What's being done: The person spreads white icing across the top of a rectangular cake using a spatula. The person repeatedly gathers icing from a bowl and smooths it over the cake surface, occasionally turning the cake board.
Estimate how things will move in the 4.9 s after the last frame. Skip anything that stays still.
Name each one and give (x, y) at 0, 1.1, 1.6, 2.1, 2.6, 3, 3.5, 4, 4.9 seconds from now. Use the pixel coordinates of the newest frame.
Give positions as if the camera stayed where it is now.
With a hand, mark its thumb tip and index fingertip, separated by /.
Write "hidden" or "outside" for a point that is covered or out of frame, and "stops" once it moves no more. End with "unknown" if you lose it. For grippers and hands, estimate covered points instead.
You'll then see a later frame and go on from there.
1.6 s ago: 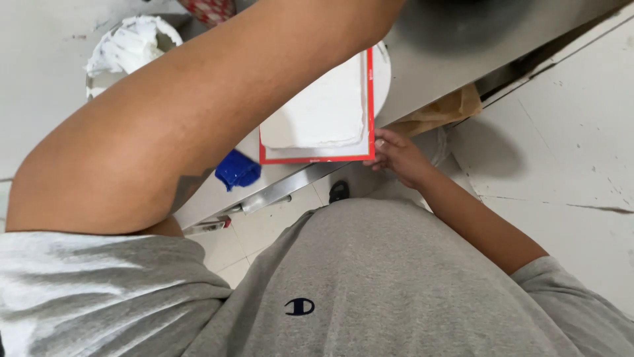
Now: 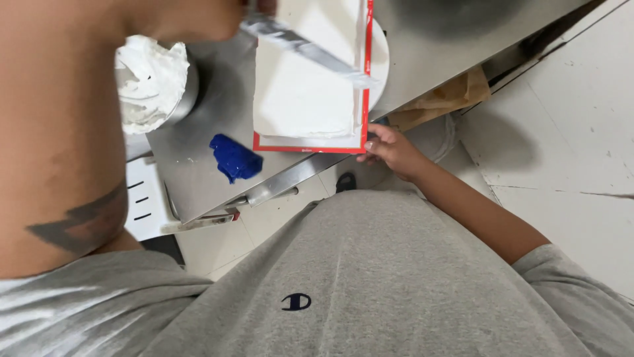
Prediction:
metal icing spatula with wooden handle: hidden (331, 43) (341, 38) (351, 33) (361, 29) (356, 17) (320, 46) (347, 41) (309, 31)
white iced rectangular cake on red-edged board: (309, 71) (292, 60) (330, 128) (293, 25) (300, 57) (297, 55) (290, 64) (298, 61) (286, 60)
right hand: (366, 143)/(356, 130) (385, 129)/(375, 127) (394, 126)/(385, 117) (394, 126)/(384, 114) (391, 123)/(383, 124) (390, 123)/(385, 121) (395, 122)/(385, 111) (396, 119)/(387, 113) (400, 119)/(390, 108)

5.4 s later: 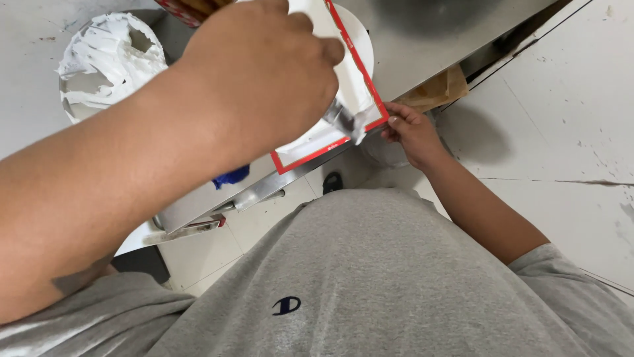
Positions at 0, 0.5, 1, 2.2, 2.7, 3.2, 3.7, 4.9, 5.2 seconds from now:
metal icing spatula with wooden handle: (332, 111) (243, 26) (234, 45) (267, 29) (286, 41) (286, 8) (291, 17) outside outside
white iced rectangular cake on red-edged board: (342, 79) (297, 83) (312, 77) (319, 67) (323, 68) (329, 71) (329, 76) (323, 57) (322, 60)
left hand: (293, 96)/(286, 96) (200, 53)/(223, 34) (208, 82)/(221, 60) (240, 67)/(256, 41) (255, 77)/(277, 53) (259, 35)/(280, 15) (255, 49)/(274, 32) (234, 16)/outside (258, 28)/(278, 8)
right hand: (392, 117)/(382, 107) (400, 102)/(394, 90) (390, 131)/(380, 119) (416, 105)/(406, 96) (423, 90)/(416, 81) (426, 81)/(420, 79) (430, 84)/(425, 72) (393, 125)/(383, 116) (394, 125)/(383, 116)

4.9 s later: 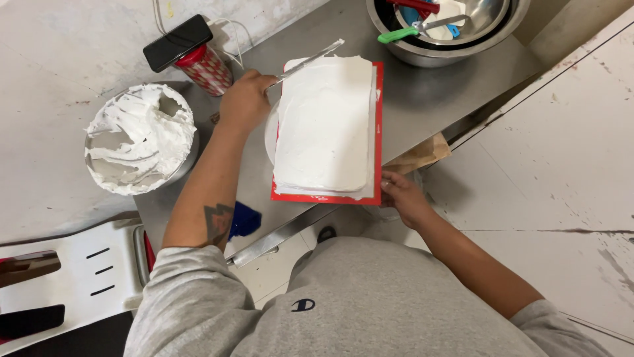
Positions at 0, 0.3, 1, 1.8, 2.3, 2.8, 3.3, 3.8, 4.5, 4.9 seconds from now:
metal icing spatula with wooden handle: (287, 73) (303, 82) (241, 114) (268, 147) (233, 115) (254, 152) (253, 141) (265, 159) (266, 118) (298, 176)
left hand: (262, 92)/(278, 80) (280, 102)/(297, 89) (224, 148)/(231, 130) (243, 174)/(259, 159) (211, 146)/(222, 128) (231, 180)/(245, 163) (225, 170)/(237, 154) (236, 186)/(252, 171) (239, 144)/(253, 128) (269, 198)/(287, 186)
right hand: (384, 181)/(375, 175) (384, 181)/(375, 174) (401, 173)/(389, 169) (401, 165)/(388, 162) (400, 166)/(388, 163) (401, 165)/(389, 162) (399, 165)/(387, 163) (397, 166)/(386, 163) stops

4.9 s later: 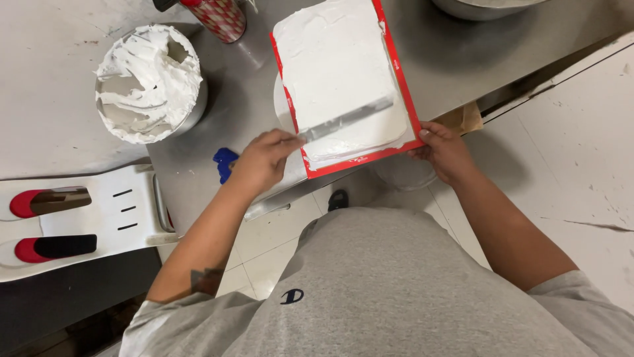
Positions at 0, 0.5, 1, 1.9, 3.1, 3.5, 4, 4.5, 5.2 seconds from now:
metal icing spatula with wooden handle: (317, 132) (305, 105) (304, 130) (252, 125) (257, 85) (264, 45) (292, 50) (319, 117) (316, 145)
white iced rectangular cake on red-edged board: (343, 81) (342, 83) (343, 86) (333, 82) (335, 85) (338, 84) (341, 84) (333, 84) (328, 90)
left hand: (284, 153)/(304, 142) (274, 135)/(291, 122) (263, 164)/(281, 149) (232, 167)/(241, 147) (233, 125)/(245, 103) (231, 75)/(248, 53) (261, 75)/(279, 58) (286, 138)/(307, 124) (281, 163)/(300, 153)
right hand: (423, 129)/(411, 127) (426, 126)/(413, 121) (437, 113)/(429, 106) (421, 128)/(411, 121) (395, 153)/(391, 149) (392, 155)/(389, 150) (391, 157)/(385, 151) (397, 154)/(390, 147) (400, 151)/(391, 139)

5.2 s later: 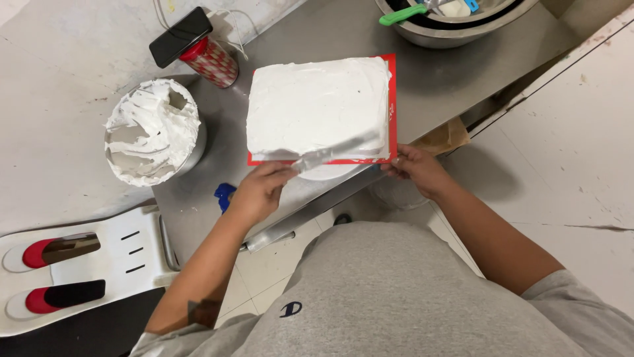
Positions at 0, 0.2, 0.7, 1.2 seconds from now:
metal icing spatula with wooden handle: (311, 160) (296, 145) (305, 169) (264, 116)
left hand: (280, 179)/(296, 168) (272, 174)/(285, 161) (277, 193)/(291, 180) (229, 153)/(245, 134)
right hand: (395, 158)/(385, 148) (396, 157)/(384, 149) (396, 155)/(385, 145) (363, 184)/(357, 178)

